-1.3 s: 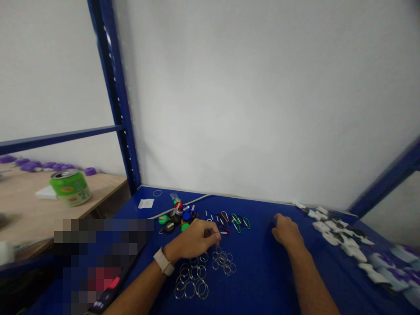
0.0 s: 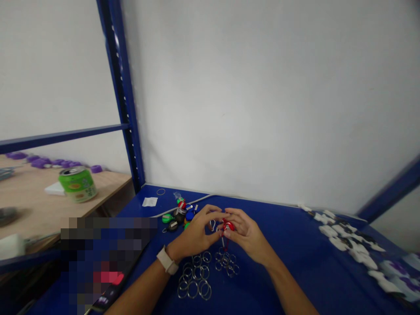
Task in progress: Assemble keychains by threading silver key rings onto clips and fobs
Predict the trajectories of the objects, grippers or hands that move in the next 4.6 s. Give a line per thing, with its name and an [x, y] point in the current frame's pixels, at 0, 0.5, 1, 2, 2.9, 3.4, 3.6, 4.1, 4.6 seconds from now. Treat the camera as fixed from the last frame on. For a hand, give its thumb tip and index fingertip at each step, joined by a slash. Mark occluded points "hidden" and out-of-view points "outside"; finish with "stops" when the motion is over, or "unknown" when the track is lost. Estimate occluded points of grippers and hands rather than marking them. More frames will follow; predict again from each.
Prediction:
red round badge reel: [229, 226] [225, 227] [218, 219] [219, 221] [206, 210] [208, 222] stops
red carabiner clip: [223, 240] [227, 241] [227, 233] [228, 219] [223, 222] [220, 224] stops
left hand: [224, 232]/[232, 216] [226, 234]/[229, 224] [219, 223]/[220, 221] [222, 230]/[226, 211] [210, 214]/[212, 207] [218, 221]/[224, 223] [220, 221]/[223, 227] [223, 223]/[220, 231] [222, 220]/[219, 229]
right hand: [225, 233]/[226, 213] [224, 233]/[225, 213] [219, 232]/[219, 218] [229, 219]/[226, 227] [225, 225]/[223, 233] [226, 228]/[219, 228] [227, 228]/[216, 220] [226, 230]/[217, 218] [223, 230]/[224, 234]

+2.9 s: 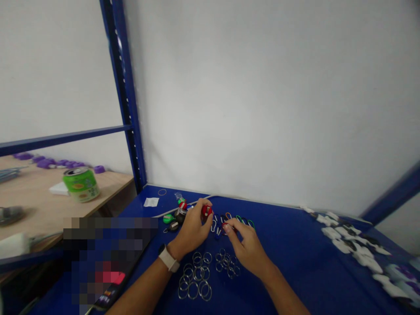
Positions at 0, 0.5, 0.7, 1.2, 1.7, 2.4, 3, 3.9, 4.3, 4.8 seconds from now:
red round badge reel: [207, 211] [209, 222] [210, 224] [209, 224] [207, 223] [207, 221] [209, 225] [208, 217] [210, 215] [213, 215]
red carabiner clip: [224, 223] [221, 225] [222, 225] [222, 226] [222, 226] [224, 224] [225, 222] [233, 221] [234, 224] hidden
left hand: [211, 214]/[213, 207] [219, 221]/[225, 224] [220, 222]/[224, 227] [224, 224]/[221, 232] [223, 221]/[220, 229] [222, 220]/[222, 228] [224, 228]/[226, 227] [212, 225]/[219, 211] [213, 222]/[219, 209] [222, 220]/[219, 212]
right hand: [226, 226]/[224, 234] [227, 228]/[220, 229] [228, 228]/[217, 221] [227, 231]/[217, 218] [224, 231]/[225, 235] [228, 227]/[226, 230] [229, 224]/[228, 228] [235, 220]/[235, 228] [237, 223]/[234, 225] [216, 230]/[215, 231]

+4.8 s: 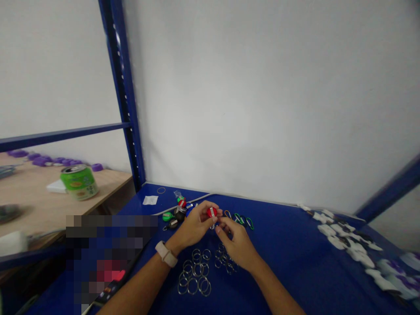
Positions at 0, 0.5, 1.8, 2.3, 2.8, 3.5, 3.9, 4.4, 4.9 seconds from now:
red round badge reel: [212, 213] [215, 215] [208, 222] [209, 224] [209, 223] [209, 222] [211, 223] [212, 225] [212, 227]
silver key ring: [215, 224] [217, 227] [219, 229] [220, 233] [220, 229] [222, 223] stops
left hand: [221, 218]/[218, 210] [224, 222]/[222, 213] [218, 227]/[219, 228] [218, 229]/[219, 230] [217, 227]/[219, 229] [221, 225]/[220, 227] [219, 226]/[221, 228] [221, 231]/[221, 232] [219, 230]/[221, 232]
right hand: [215, 228]/[214, 229] [214, 228]/[214, 232] [224, 228]/[224, 242] [223, 235]/[222, 246] [225, 232]/[224, 239] [224, 226]/[220, 225] [224, 227]/[225, 235] [227, 223]/[228, 231] [225, 222]/[226, 229]

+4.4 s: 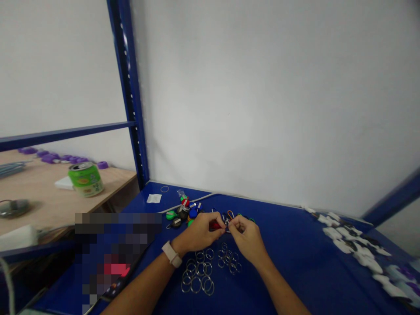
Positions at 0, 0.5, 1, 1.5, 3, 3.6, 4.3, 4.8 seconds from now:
red round badge reel: [215, 225] [216, 226] [207, 211] [194, 207] [189, 210] stops
silver key ring: [227, 225] [227, 225] [222, 229] [209, 248] hidden hidden hidden hidden
left hand: [224, 231]/[224, 231] [223, 229]/[225, 232] [214, 211]/[217, 212] [197, 203]/[199, 205] [219, 229]/[223, 231] [224, 252]/[237, 256] [210, 227]/[218, 236] [211, 227]/[217, 237]
right hand: [230, 223]/[231, 231] [229, 222]/[229, 229] [221, 227]/[222, 236] [212, 246]/[210, 257] [251, 210]/[250, 217] [243, 215]/[242, 222] [223, 269]/[219, 259] [211, 277]/[212, 264]

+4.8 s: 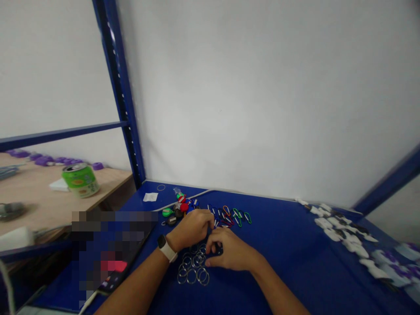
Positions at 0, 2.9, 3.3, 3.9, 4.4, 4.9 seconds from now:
left hand: [206, 222]/[212, 231] [207, 224]/[213, 234] [205, 222]/[211, 231] [191, 202]/[198, 200] [194, 204]/[201, 203] [198, 207]/[204, 206]

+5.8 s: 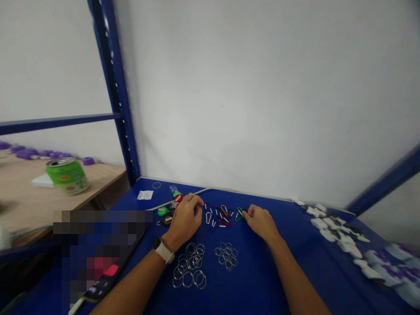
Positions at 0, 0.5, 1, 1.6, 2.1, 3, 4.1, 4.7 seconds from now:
red carabiner clip: [225, 217] [225, 217] [225, 217] [225, 217] [235, 213] hidden hidden hidden
green carabiner clip: [241, 213] [240, 212] hidden hidden hidden hidden hidden [252, 216]
left hand: [197, 206]/[203, 207] [196, 207]/[203, 208] [197, 206]/[203, 208] [196, 206]/[203, 207] [196, 206]/[203, 208] [197, 206]/[204, 207] [196, 206]/[203, 208] [200, 217]/[211, 218]
right hand: [245, 212]/[249, 218] [241, 214]/[248, 220] [237, 208]/[246, 218] [231, 216]/[239, 223] [235, 214]/[232, 212] [232, 218]/[226, 213] [231, 217]/[233, 228] [222, 226]/[219, 231]

